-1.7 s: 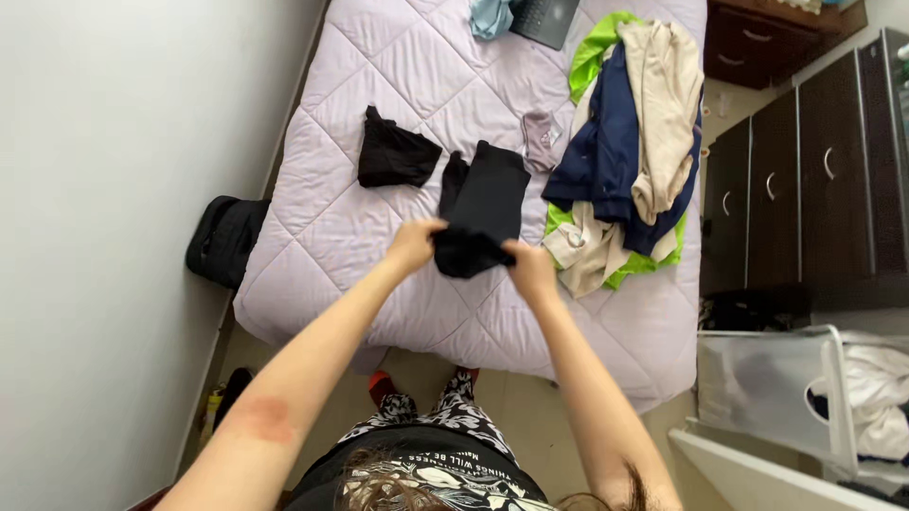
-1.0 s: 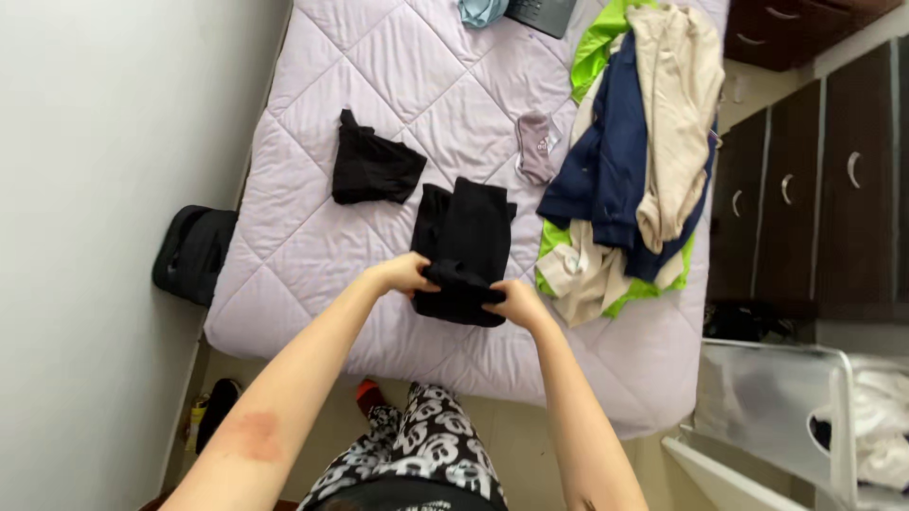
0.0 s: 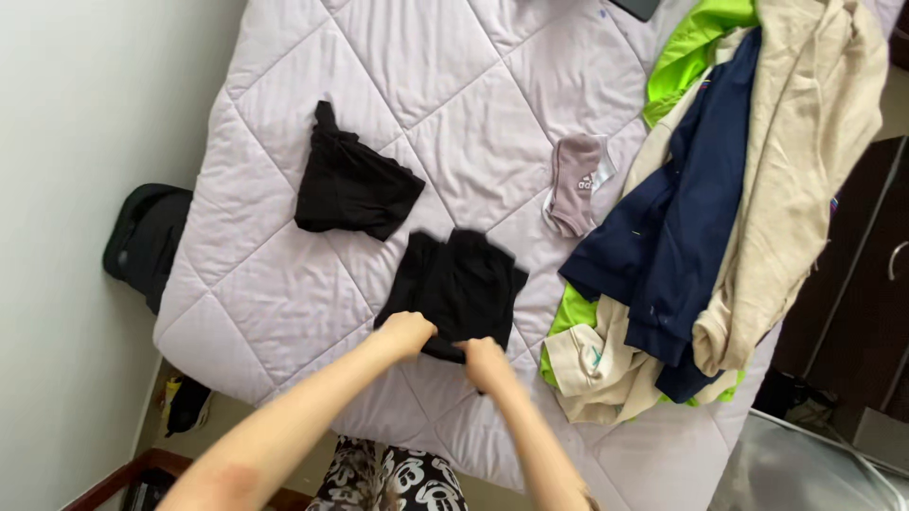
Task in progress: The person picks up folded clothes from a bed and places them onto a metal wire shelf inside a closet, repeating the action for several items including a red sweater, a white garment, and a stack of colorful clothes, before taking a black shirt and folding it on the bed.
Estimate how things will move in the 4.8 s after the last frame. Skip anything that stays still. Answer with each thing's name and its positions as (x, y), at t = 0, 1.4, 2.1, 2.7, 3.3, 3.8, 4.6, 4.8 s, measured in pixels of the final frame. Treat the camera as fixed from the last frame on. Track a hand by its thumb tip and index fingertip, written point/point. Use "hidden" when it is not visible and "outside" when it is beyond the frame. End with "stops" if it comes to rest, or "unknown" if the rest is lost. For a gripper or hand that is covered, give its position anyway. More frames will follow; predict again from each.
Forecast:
black leggings: (454, 295) (350, 179) (362, 181) (369, 183) (369, 187) (346, 189) stops
light blue halter top: outside outside outside outside (547, 10) (465, 287) outside outside
left hand: (411, 347)/(433, 337) (350, 190)/(357, 161) (354, 217)/(361, 170) (379, 187)/(372, 149) (374, 190)/(373, 158) (412, 278)/(417, 255) outside outside
right hand: (470, 358)/(454, 346) (359, 194)/(366, 158) (363, 206)/(392, 182) (501, 19)/outside (591, 24)/(598, 31) (545, 294)/(532, 288) outside outside

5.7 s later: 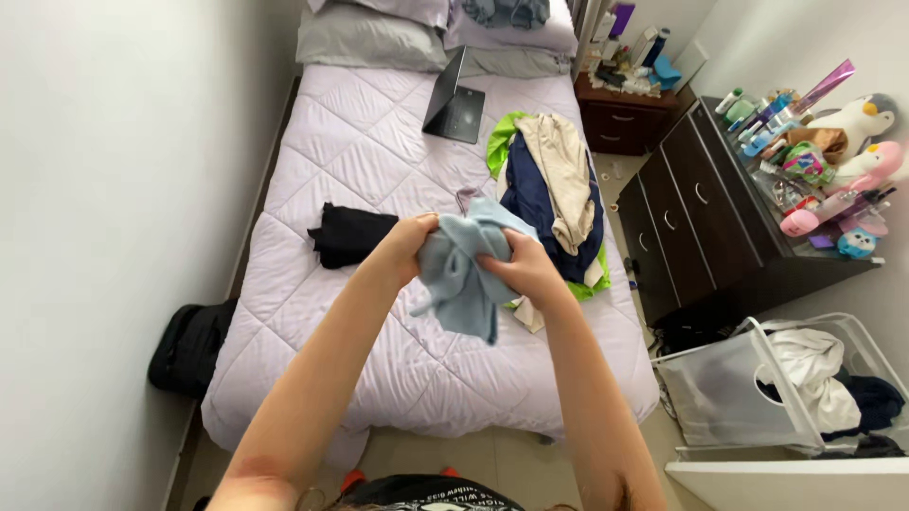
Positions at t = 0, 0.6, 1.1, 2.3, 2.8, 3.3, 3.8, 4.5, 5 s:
light blue halter top: (469, 267) (449, 259) (437, 246) (431, 326) (435, 285) (434, 296) (424, 317) (428, 315) (399, 286)
left hand: (445, 225)/(454, 220) (452, 195)/(452, 181) (382, 216)/(401, 205) (373, 272)/(380, 270) (400, 297)/(384, 283) (389, 343)/(377, 351) (386, 363)/(361, 344) (379, 336)/(353, 339) (364, 284)/(370, 312)
right hand: (470, 262)/(481, 246) (543, 194)/(491, 182) (484, 206)/(484, 204) (507, 297)/(496, 283) (479, 312)/(496, 303) (475, 339)/(484, 352) (482, 369)/(499, 360) (470, 327)/(492, 332) (392, 301)/(393, 291)

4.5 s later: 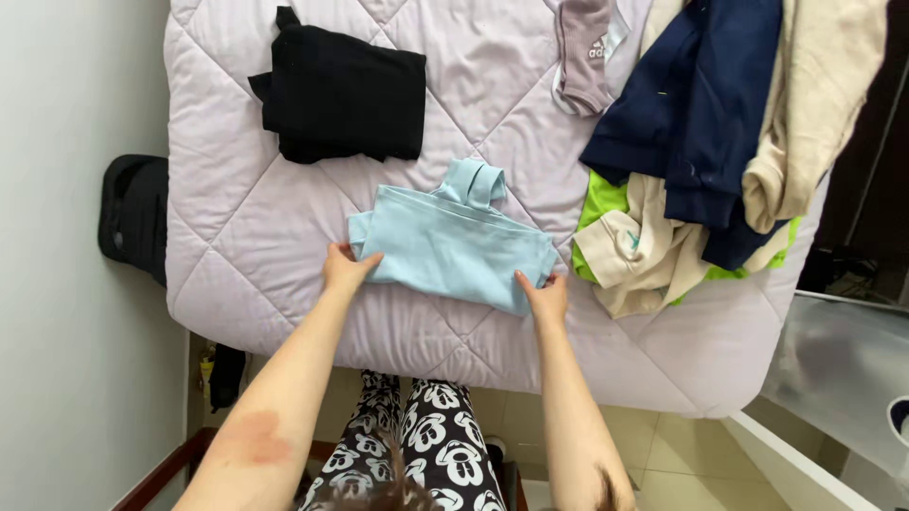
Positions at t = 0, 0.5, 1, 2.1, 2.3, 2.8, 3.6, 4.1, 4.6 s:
black leggings: (349, 95) (349, 95) (349, 95) (349, 95) (349, 95) (327, 93) outside outside outside
light blue halter top: (454, 244) (407, 225) (405, 231) (395, 240) (404, 242) (345, 261) outside outside hidden
left hand: (381, 256)/(348, 248) (347, 209)/(366, 231) (379, 259)/(366, 251) (395, 243)/(383, 241) (404, 247)/(383, 248) (341, 281)/(331, 275) outside outside unknown
right hand: (515, 272)/(547, 275) (392, 248)/(397, 224) (463, 179)/(471, 156) (400, 247)/(409, 240) (399, 118)/(426, 130) (341, 117)/(345, 117) outside outside unknown

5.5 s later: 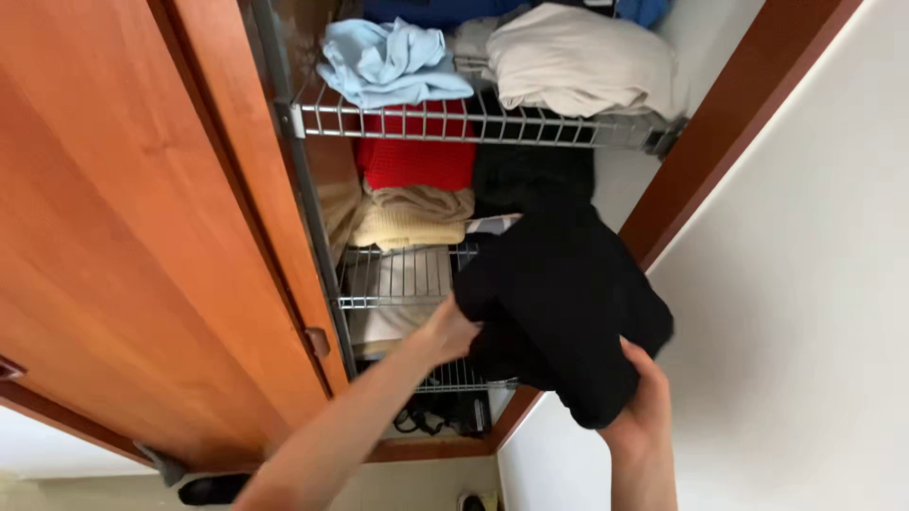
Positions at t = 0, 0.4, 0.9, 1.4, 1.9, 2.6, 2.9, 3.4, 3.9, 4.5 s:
black leggings: (571, 305) (537, 318) (520, 314) (498, 294) (508, 262) (505, 262) (506, 258) (532, 169) outside outside
left hand: (468, 285)/(490, 298) (430, 273)/(472, 298) (470, 318)/(455, 288) (465, 291)/(443, 273) (487, 272)/(485, 237) (468, 279)/(488, 254) (489, 260)/(494, 237) (493, 124)/(489, 143) outside (431, 86)/(424, 43)
right hand: (616, 340)/(603, 322) (577, 326)/(580, 323) (532, 316)/(566, 312) (507, 292)/(536, 293) (526, 263)/(553, 246) (486, 306)/(506, 252) (505, 287)/(517, 250) (573, 209)/(585, 144) (610, 55)/outside outside

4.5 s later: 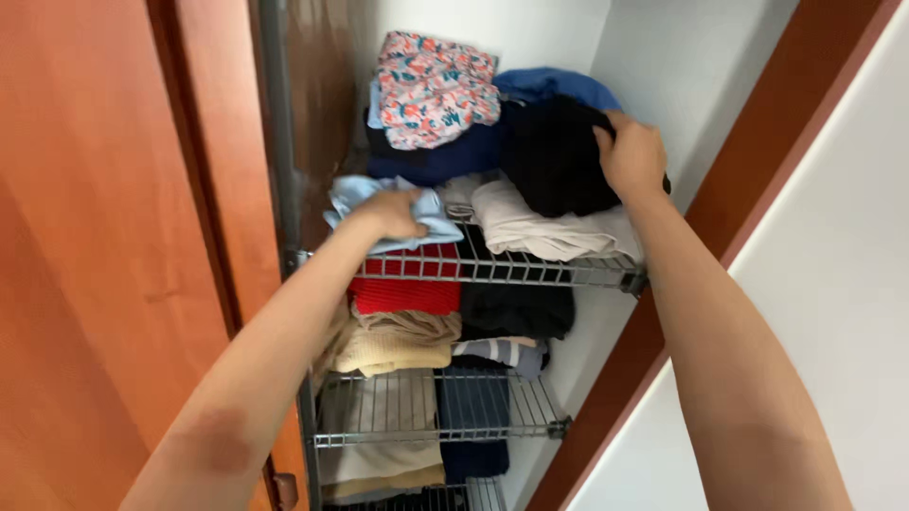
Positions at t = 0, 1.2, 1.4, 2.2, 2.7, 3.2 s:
black leggings: (565, 153) (460, 165) (452, 173) (429, 179) (420, 184) (424, 185)
black strappy top: hidden (599, 190) (599, 190) (557, 176) (563, 183) (571, 183)
light blue halter top: (391, 216) (439, 237) stops
left hand: (427, 229)/(421, 193) (407, 170)/(413, 140) (387, 185)/(400, 154) (457, 176)/(450, 160) (456, 198)/(442, 183) (452, 233)/(451, 201)
right hand: (597, 132)/(604, 115) (490, 242)/(517, 157) (506, 235)/(518, 204) (554, 157)/(557, 144) (542, 187)/(554, 180) (556, 221)/(570, 186)

